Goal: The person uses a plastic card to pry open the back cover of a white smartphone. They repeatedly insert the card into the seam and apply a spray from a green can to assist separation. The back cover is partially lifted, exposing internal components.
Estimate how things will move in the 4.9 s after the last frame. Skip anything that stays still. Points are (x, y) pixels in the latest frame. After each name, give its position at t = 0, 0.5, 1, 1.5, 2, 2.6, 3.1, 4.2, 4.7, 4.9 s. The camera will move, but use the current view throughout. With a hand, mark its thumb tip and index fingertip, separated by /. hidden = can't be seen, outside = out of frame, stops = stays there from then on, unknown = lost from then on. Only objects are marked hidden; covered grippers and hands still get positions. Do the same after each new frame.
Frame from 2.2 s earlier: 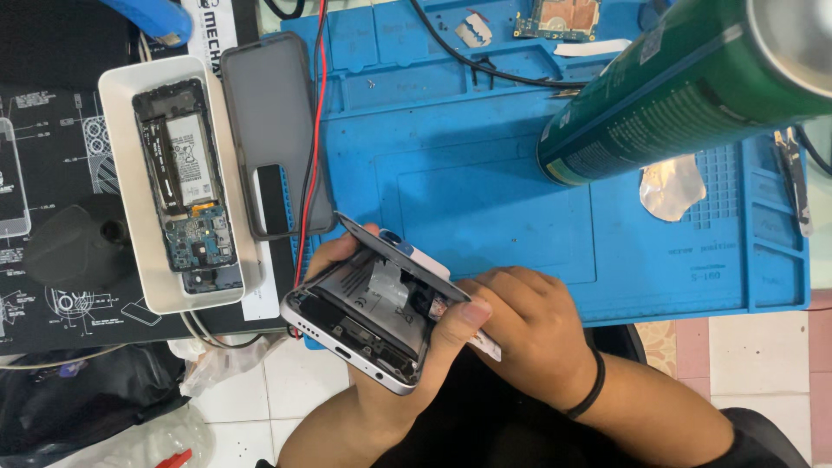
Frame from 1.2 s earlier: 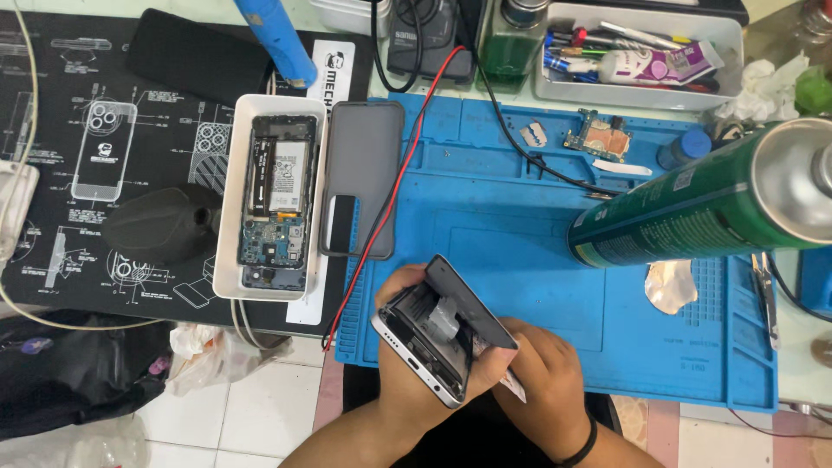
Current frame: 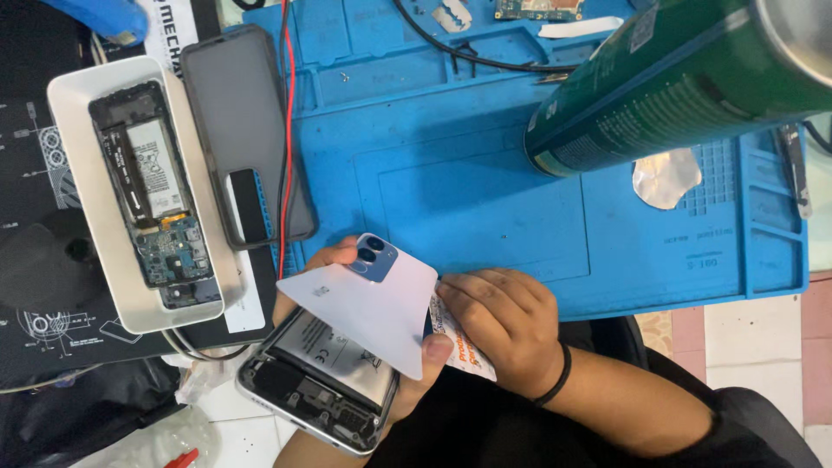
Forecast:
white smartphone with back cover: (343, 338) (339, 340) (340, 339) (330, 336) (337, 337) (307, 321) (365, 347) (347, 322) stops
white printed plastic card: (462, 344) (454, 349) (449, 342) (456, 340) (461, 341) (463, 344) (480, 317) (479, 305) stops
green spray can: (676, 81) (676, 81) (676, 81) (676, 81) (676, 81) (676, 81) (676, 81) (655, 382) (636, 380) (641, 377)
left hand: (436, 335)/(332, 263) (434, 342)/(333, 262) (436, 344)/(339, 260) (429, 343)/(339, 255) (442, 332)/(352, 252) (386, 338)/(325, 250) (479, 360)/(387, 260) (442, 312)/(360, 243) (450, 320)/(364, 245) (451, 321)/(364, 244)
right hand: (442, 323)/(446, 286) (446, 319)/(445, 289) (447, 322)/(441, 287) (446, 318)/(441, 286) (447, 318)/(447, 287) (449, 322)/(446, 290) (483, 357)/(489, 277) (619, 382)/(607, 257) (600, 385)/(582, 267) (614, 384)/(599, 268)

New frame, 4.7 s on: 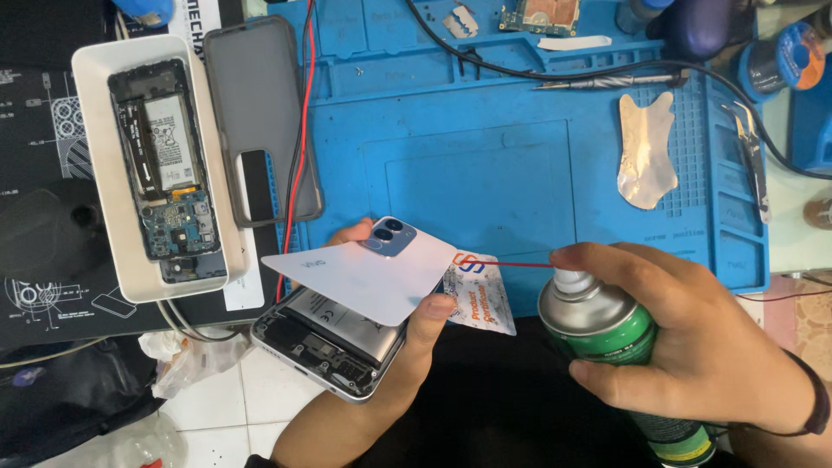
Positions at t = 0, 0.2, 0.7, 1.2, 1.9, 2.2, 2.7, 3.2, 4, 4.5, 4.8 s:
white smartphone with back cover: (354, 302) (354, 302) (326, 287) (342, 293) (352, 286) (345, 282) (349, 287) (329, 268) (338, 254) (334, 248) (334, 246)
white printed plastic card: (478, 291) (477, 291) (458, 296) (471, 307) (481, 317) (483, 320) (481, 319) (497, 296) (505, 300) (525, 300) (524, 325)
green spray can: (621, 354) (625, 353) (734, 111) (670, 90) stops
left hand: (449, 301)/(368, 231) (450, 302)/(368, 229) (404, 284)/(354, 222) (425, 292)/(378, 225) (453, 292)/(382, 224) (440, 293)/(364, 226) (442, 302)/(366, 231) (409, 283)/(364, 220) (419, 279)/(323, 200) (416, 263)/(380, 218) (420, 261)/(384, 218)
right hand: (585, 370)/(572, 258) (598, 370)/(587, 260) (737, 171)/(768, 112) (681, 253)/(724, 178) (470, 307)/(474, 274) (467, 307)/(473, 275) (461, 306)/(468, 275) (455, 288)/(463, 269) (456, 282)/(462, 272) (478, 295)/(484, 276) (477, 303)/(488, 283)

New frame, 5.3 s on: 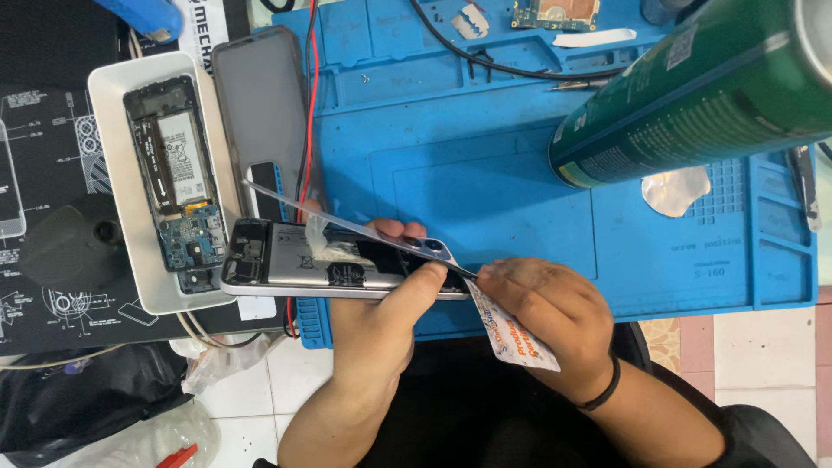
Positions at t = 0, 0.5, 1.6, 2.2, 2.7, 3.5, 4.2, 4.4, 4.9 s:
white smartphone with back cover: (345, 257) (345, 269) (345, 274) (346, 267) (347, 266) (350, 265) (348, 262) (350, 260) (363, 266)
white printed plastic card: (511, 330) (504, 343) (487, 315) (517, 294) (519, 299) (491, 288) (497, 284) (501, 290) (535, 306)
left hand: (434, 269)/(397, 230) (423, 284)/(359, 215) (431, 282)/(326, 213) (413, 270)/(334, 212) (415, 265)/(342, 211) (422, 263)/(346, 208) (397, 254)/(346, 201) (395, 250)/(352, 202) (412, 270)/(409, 219)
right hand: (479, 315)/(487, 278) (479, 320)/(483, 287) (468, 296)/(473, 264) (480, 280)/(484, 254) (482, 284)/(483, 257) (471, 278)/(470, 252) (468, 275)/(468, 246) (472, 278)/(471, 252) (496, 288)/(500, 265)

